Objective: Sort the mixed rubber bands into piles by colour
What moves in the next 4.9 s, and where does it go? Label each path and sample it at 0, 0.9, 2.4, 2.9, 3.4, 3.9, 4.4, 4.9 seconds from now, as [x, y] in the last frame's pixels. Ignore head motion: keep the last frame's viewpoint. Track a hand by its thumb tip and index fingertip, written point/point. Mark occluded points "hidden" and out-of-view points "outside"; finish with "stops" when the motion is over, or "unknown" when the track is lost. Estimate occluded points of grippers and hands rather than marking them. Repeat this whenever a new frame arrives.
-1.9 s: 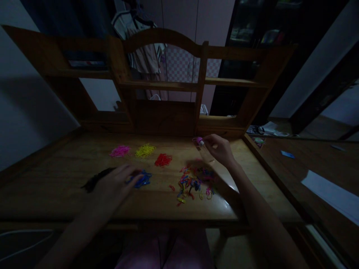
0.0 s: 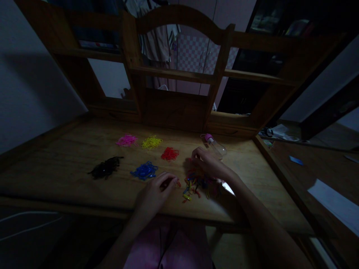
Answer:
red rubber band: [179, 184] [179, 186] [167, 152] hidden hidden hidden hidden hidden
left hand: [176, 179]/[178, 182] [178, 180]/[180, 179] [160, 145]/[171, 142] [184, 156]/[186, 148] [213, 175]/[217, 175] [216, 177]/[217, 179] [224, 177]/[227, 177] [223, 176]/[226, 181]
right hand: [194, 159]/[193, 160] [195, 168]/[193, 169] [209, 143]/[202, 146] [230, 134]/[223, 135] [239, 133]/[233, 134] [237, 134]/[231, 134] stops

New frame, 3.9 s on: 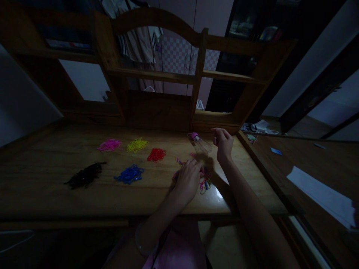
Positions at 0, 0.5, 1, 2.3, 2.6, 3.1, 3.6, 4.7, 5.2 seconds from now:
pink rubber band: hidden hidden hidden hidden [196, 167] [160, 151] [161, 155] [160, 155] [159, 149]
left hand: [202, 173]/[203, 174] [209, 172]/[212, 172] [209, 171]/[211, 175] unknown

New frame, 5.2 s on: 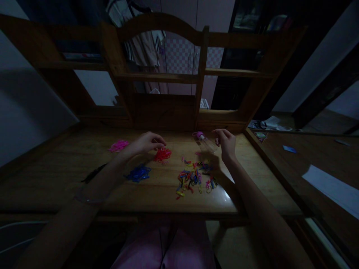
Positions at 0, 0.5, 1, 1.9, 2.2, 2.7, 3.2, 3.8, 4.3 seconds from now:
pink rubber band: [164, 149] [126, 143] hidden hidden hidden hidden hidden hidden hidden
left hand: [166, 146]/[166, 146] [128, 141]/[122, 141] [168, 148]/[167, 148] [167, 161]/[168, 161] [169, 161]/[168, 163] [134, 138]/[133, 138] [137, 140]/[134, 142] [164, 159]/[155, 155] [183, 160]/[185, 159]

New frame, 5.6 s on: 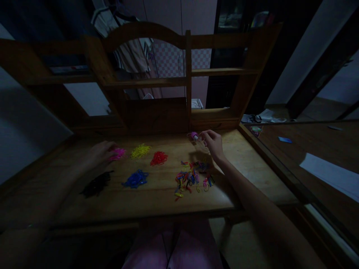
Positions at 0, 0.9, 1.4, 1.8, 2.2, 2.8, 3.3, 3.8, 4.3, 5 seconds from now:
pink rubber band: [205, 182] [205, 182] [205, 183] [202, 180] [199, 177] [118, 151] hidden hidden hidden hidden
yellow rubber band: [179, 194] [179, 194] [179, 194] [179, 194] [179, 194] [179, 194] [179, 194] [179, 200] [180, 191] [181, 180]
left hand: [119, 151]/[118, 149] [200, 175]/[199, 179] [206, 182]/[206, 183] [206, 183]/[208, 185] [202, 173]/[203, 175] [118, 151]/[116, 148] [164, 165]/[166, 164] [180, 198]/[180, 198] [185, 187]/[184, 187] [180, 179]/[178, 179]
right hand: [204, 133]/[201, 136] [202, 133]/[200, 137] [202, 133]/[199, 138] [202, 133]/[200, 138] [202, 133]/[199, 138] [194, 138]/[192, 142] [196, 137]/[194, 141] stops

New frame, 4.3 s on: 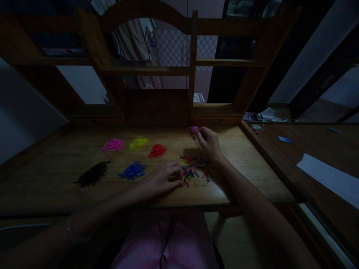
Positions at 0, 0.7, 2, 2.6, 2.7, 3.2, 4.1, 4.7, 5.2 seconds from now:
yellow rubber band: [178, 184] [180, 174] hidden hidden hidden hidden hidden hidden hidden
left hand: [183, 181]/[182, 181] [178, 173]/[176, 173] unknown

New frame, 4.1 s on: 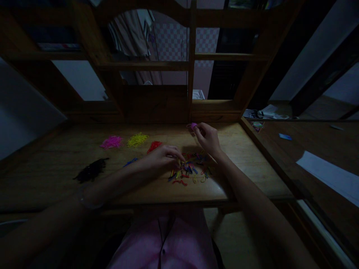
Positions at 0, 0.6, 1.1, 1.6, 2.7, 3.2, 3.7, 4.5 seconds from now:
left hand: [179, 161]/[185, 163] [179, 160]/[183, 159] [179, 168]/[184, 171] [179, 170]/[185, 172] [176, 167]/[181, 170] [174, 166]/[179, 167] [174, 175]/[184, 171] [177, 170]/[182, 171]

